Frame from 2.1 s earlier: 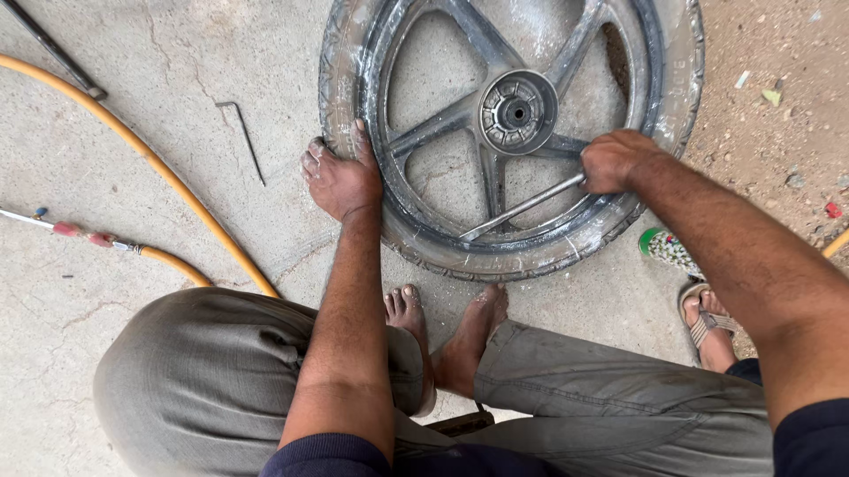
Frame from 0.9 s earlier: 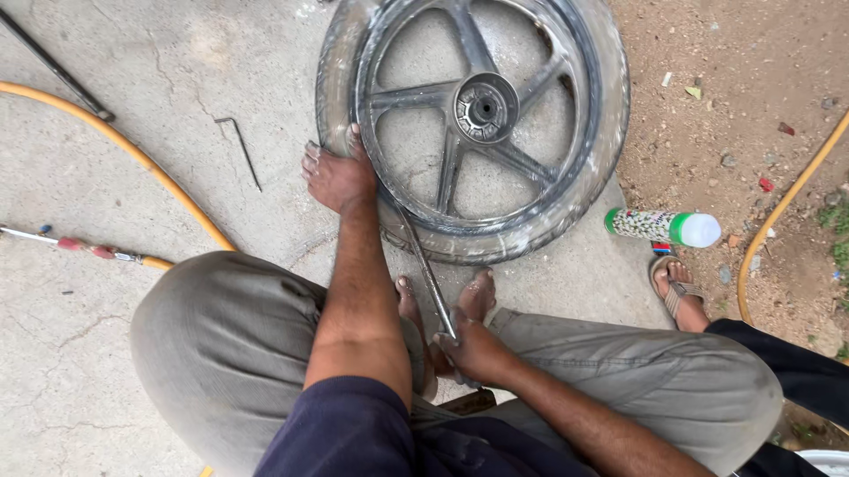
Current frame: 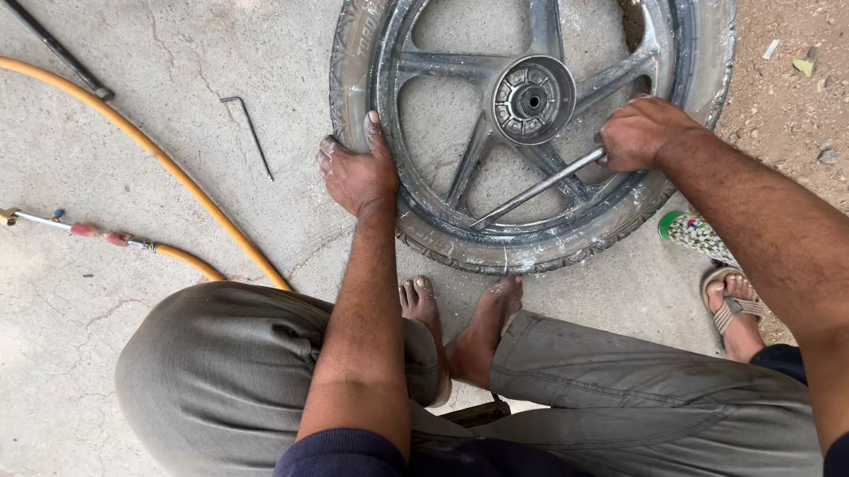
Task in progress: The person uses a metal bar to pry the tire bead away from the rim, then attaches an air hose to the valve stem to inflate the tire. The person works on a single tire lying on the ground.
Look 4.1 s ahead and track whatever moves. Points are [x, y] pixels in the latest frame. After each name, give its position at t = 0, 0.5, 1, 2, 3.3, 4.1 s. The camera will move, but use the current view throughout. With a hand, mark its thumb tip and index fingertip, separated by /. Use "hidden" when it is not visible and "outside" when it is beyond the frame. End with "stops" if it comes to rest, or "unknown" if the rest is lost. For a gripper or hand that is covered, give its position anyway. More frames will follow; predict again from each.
metal tire lever: [553, 179] [554, 188] [565, 189] [446, 284] [586, 94] [559, 177]
left hand: [374, 117]/[324, 144] [375, 118]/[323, 144] [380, 118]/[329, 139] [385, 128]/[338, 157] [388, 117]/[339, 145] [374, 108]/[322, 140]
right hand: [612, 167]/[620, 163] [605, 174]/[613, 168] [607, 182]/[626, 190] [457, 354]/[478, 320] [655, 136]/[687, 142] [601, 144]/[630, 142]

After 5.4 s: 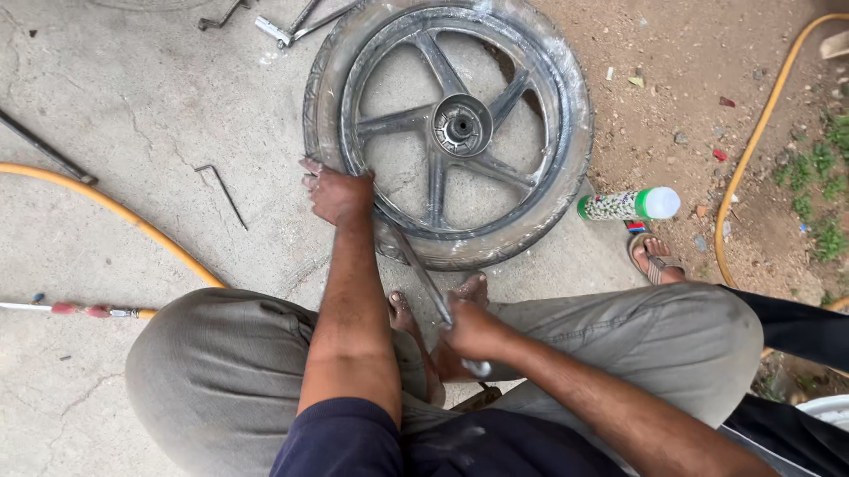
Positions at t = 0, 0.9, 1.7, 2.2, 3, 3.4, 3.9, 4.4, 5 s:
motorcycle wheel with tire: [456, 126] [431, 133] [431, 130] [437, 130] [428, 143] [437, 150] [423, 161] stops
metal tire lever: [435, 294] [424, 231] [443, 195] [402, 233] [352, 297] [356, 241] [338, 310] [370, 207] [341, 313]
left hand: [373, 173]/[294, 162] [300, 135]/[272, 177] [301, 128]/[265, 170] [313, 126]/[279, 165] [300, 148]/[268, 162] [319, 140]/[289, 150] [288, 150]/[289, 162] [286, 165]/[290, 175] [290, 173]/[290, 188]
right hand: [438, 330]/[445, 301] [461, 259]/[465, 254] [467, 175]/[492, 189] [442, 256]/[418, 231] [356, 370]/[354, 338] [337, 263]/[348, 245] [359, 383]/[338, 356] [346, 243]/[333, 229] [341, 448]/[374, 426]

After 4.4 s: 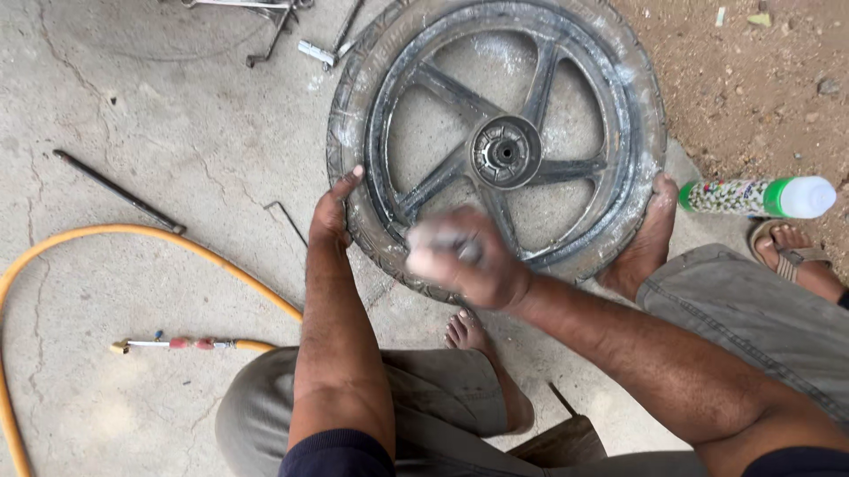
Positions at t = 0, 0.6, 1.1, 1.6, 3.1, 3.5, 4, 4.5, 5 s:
motorcycle wheel with tire: [503, 150] [507, 150] [491, 154] [486, 125] [498, 130] [486, 146] [489, 128] [502, 147] [503, 144]
metal tire lever: [451, 242] [424, 350] [463, 200] [497, 70] [456, 348] [417, 315] [407, 286] [409, 312] [437, 316]
left hand: [360, 170]/[363, 172] [365, 175]/[364, 183] [358, 184]/[349, 188] [353, 152]/[352, 167] [364, 157]/[362, 181] [315, 121]/[301, 119] [344, 137]/[349, 152] [362, 146]/[356, 165] [358, 147]/[348, 159]
right hand: [427, 283]/[414, 267] outside/[462, 476] unknown

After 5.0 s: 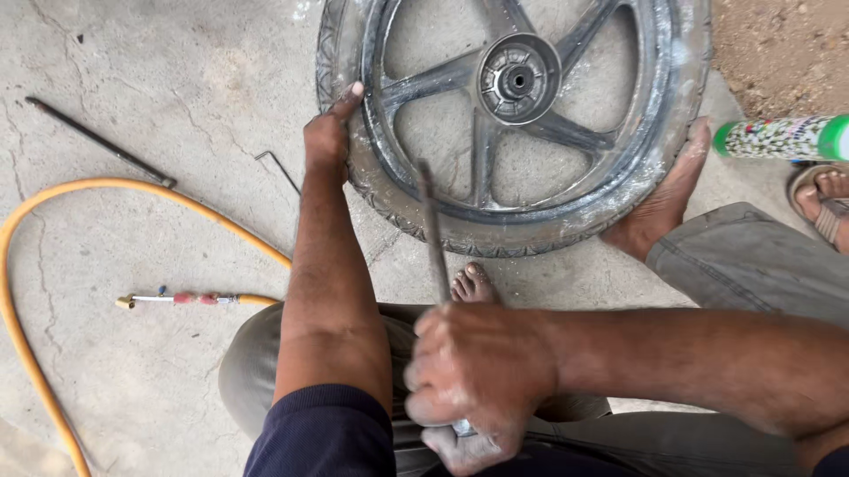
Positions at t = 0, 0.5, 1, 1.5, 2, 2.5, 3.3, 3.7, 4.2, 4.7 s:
motorcycle wheel with tire: [516, 81] [513, 80] [516, 77] [521, 74] [509, 74] [505, 81] [497, 94] [513, 64] [516, 70] [504, 66]
metal tire lever: [439, 272] [547, 129] [528, 135] [460, 242] [475, 308] [524, 226] outside outside [787, 68] [633, 65]
left hand: [355, 94]/[348, 109] [354, 89]/[349, 105] [357, 91]/[353, 110] [364, 94]/[351, 117] [354, 85]/[325, 126] [355, 92]/[317, 130] [352, 93]/[332, 147] [360, 81]/[335, 129] [355, 59]/[314, 72] [350, 69]/[309, 97]
right hand: [450, 426]/[473, 404] [644, 31]/[628, 61] [604, 44]/[595, 70] [464, 313]/[485, 313] [503, 395]/[489, 348] [586, 275]/[586, 257] outside outside outside outside

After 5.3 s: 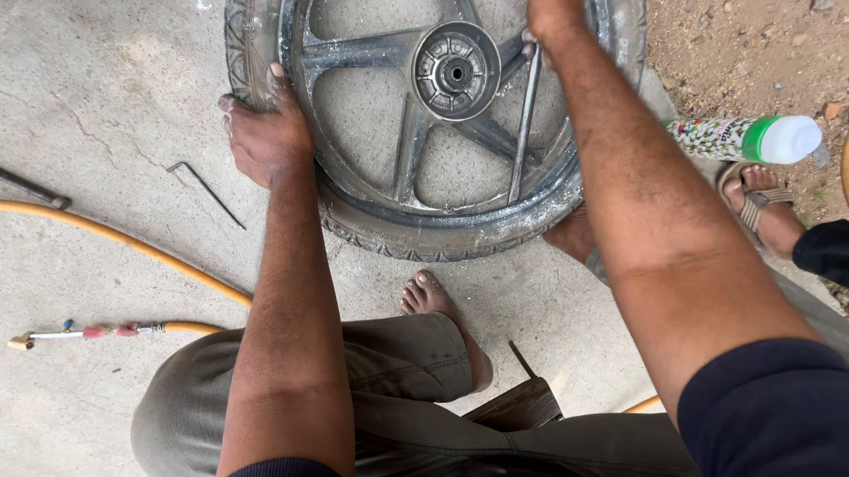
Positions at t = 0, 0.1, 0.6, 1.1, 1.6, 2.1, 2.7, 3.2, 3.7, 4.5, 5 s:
motorcycle wheel with tire: [451, 76] [457, 81] [441, 96] [446, 88] [452, 87] stops
metal tire lever: [527, 113] [533, 110] [541, 287] [551, 310] [556, 312] [428, 264] [494, 180] [483, 177] [485, 173] [465, 287] [430, 316]
left hand: [282, 72]/[225, 105] [283, 74]/[226, 103] [278, 96]/[242, 113] [275, 85]/[237, 103] [291, 90]/[247, 109] [303, 102]/[249, 107] [283, 89]/[237, 102] [281, 92]/[232, 109] [290, 100]/[250, 117] [299, 99]/[252, 108] [298, 97]/[256, 106]
right hand: outside/[531, 6] outside/[528, 5] [558, 336]/[555, 329] [575, 380]/[586, 355] [543, 344]/[536, 344] [378, 284]/[362, 281] [494, 176]/[531, 180] [473, 165]/[520, 174] [462, 164]/[517, 175] [507, 320]/[522, 303] [477, 399]/[467, 334]

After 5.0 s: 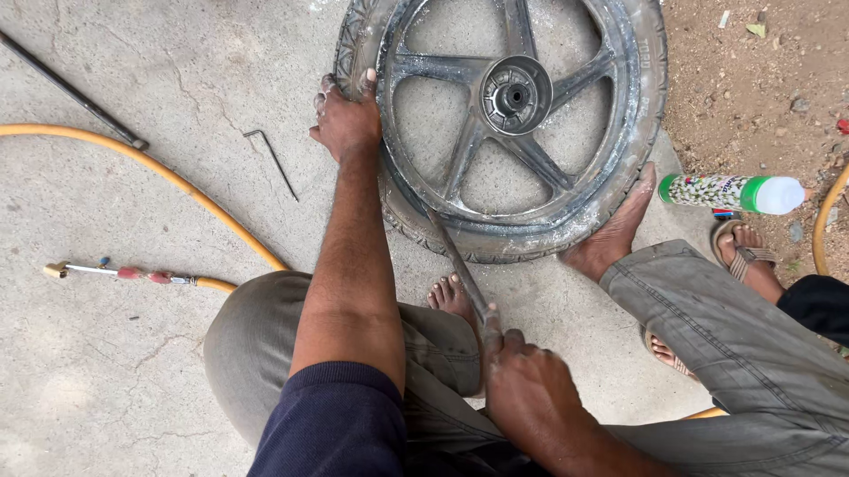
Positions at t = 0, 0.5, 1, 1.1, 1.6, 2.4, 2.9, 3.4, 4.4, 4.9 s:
motorcycle wheel with tire: [511, 97] [510, 91] [502, 100] [499, 98] [515, 91] [549, 68] [527, 62] [515, 78] [514, 89] [508, 89]
metal tire lever: [468, 285] [458, 284] [501, 254] [520, 247] [582, 202] [545, 144] [534, 132] [539, 273] [530, 283] [551, 274]
left hand: [371, 80]/[327, 83] [367, 78]/[324, 82] [364, 85]/[320, 81] [361, 81]/[316, 81] [551, 172]/[534, 156] [424, 83]/[367, 50] [402, 98]/[320, 107] [397, 104]/[315, 110] [394, 108]/[319, 114] [392, 110]/[319, 114]
right hand: [505, 363]/[501, 304] [467, 345]/[475, 336] [531, 288]/[546, 285] [563, 277]/[574, 272] [639, 215]/[659, 208] [609, 79]/[611, 78] [578, 77]/[616, 62] [532, 324]/[545, 331] [572, 339]/[570, 330] [575, 285]/[577, 278]

